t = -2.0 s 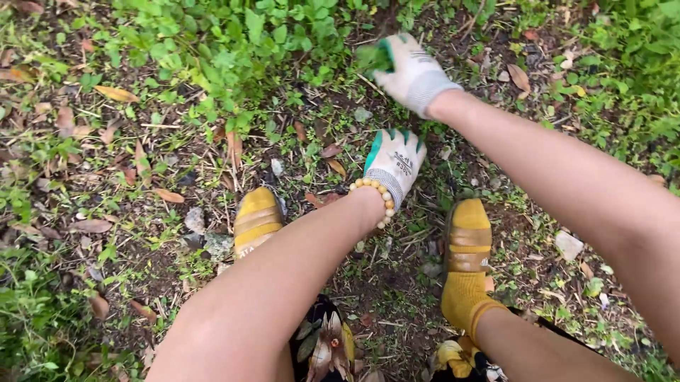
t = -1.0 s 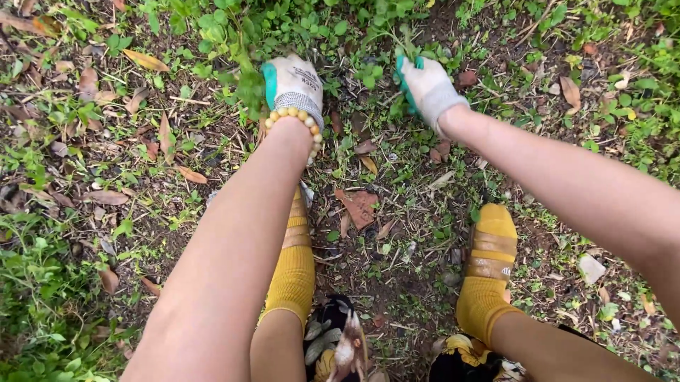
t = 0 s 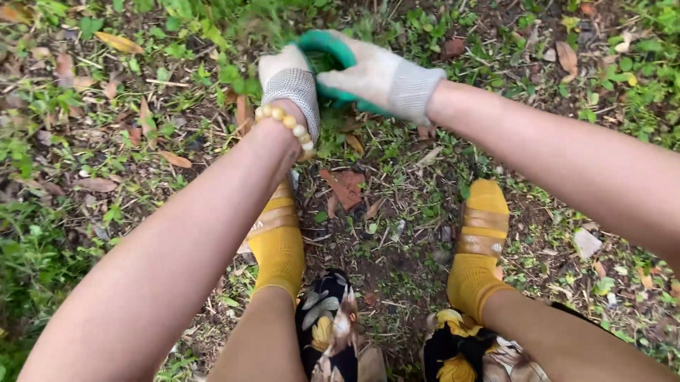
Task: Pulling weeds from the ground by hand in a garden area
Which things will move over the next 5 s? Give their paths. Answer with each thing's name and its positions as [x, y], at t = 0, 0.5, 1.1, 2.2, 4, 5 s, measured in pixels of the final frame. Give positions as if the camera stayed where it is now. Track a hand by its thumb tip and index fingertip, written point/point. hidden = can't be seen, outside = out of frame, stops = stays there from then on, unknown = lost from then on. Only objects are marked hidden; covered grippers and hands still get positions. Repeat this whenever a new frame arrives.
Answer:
small bunch of green weeds: [287, 37] [54, 228] hidden hidden hidden hidden
left hand: [298, 54]/[269, 69] [51, 216]/[10, 255] outside outside [634, 256]/[609, 219] outside
right hand: [318, 73]/[307, 40] [419, 72]/[405, 77] [397, 94]/[408, 60] outside outside outside

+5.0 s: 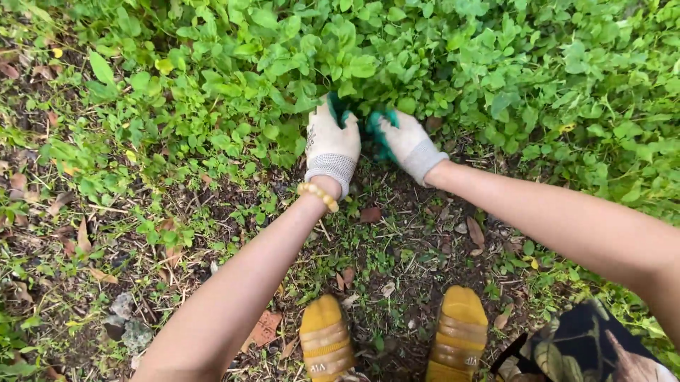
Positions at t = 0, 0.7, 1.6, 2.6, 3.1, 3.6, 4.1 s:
large bunch of leafy weeds: [382, 85] [419, 68] [511, 90] [517, 88] [422, 41] [436, 44] [489, 119]
left hand: [351, 115]/[326, 94] [336, 63]/[336, 77] [388, 123]/[381, 111] [408, 125]/[385, 111] [376, 74]/[368, 85] [355, 101]/[333, 98] [363, 75]/[362, 31]
right hand: [376, 122]/[380, 120] [413, 110]/[435, 70] [511, 113]/[502, 123] [480, 148]/[471, 151] [391, 106]/[401, 41] [412, 68]/[417, 96] [459, 171]/[461, 154]

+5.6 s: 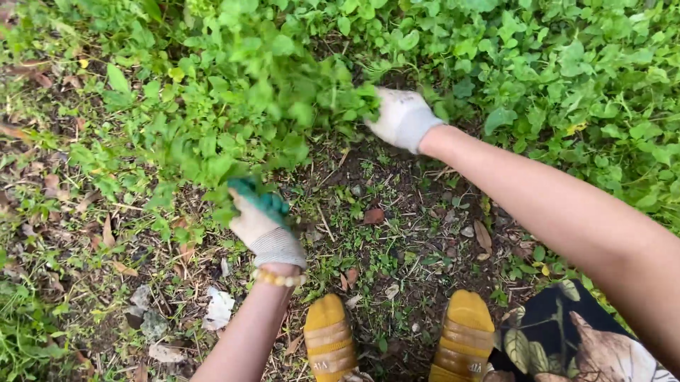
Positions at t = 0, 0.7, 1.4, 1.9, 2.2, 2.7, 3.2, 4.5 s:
large bunch of leafy weeds: [239, 143] [298, 89] [315, 146] [285, 156] [153, 185] [241, 136] [330, 77] [255, 158]
handful of long-stemmed weeds: hidden hidden hidden hidden [313, 74] [330, 59] [421, 96] [317, 61]
left hand: [232, 186]/[253, 188] [300, 136]/[281, 108] [314, 187]/[319, 179] [300, 187]/[304, 185] [189, 202]/[183, 226] [280, 155]/[247, 157] [331, 115]/[296, 77] [294, 190]/[287, 186]
right hand: [363, 117]/[374, 95] [342, 112]/[333, 73] [410, 186]/[412, 168] [318, 224]/[311, 193] [332, 123]/[357, 72] [334, 81]/[331, 77] [415, 141]/[413, 144] [316, 113]/[337, 126]

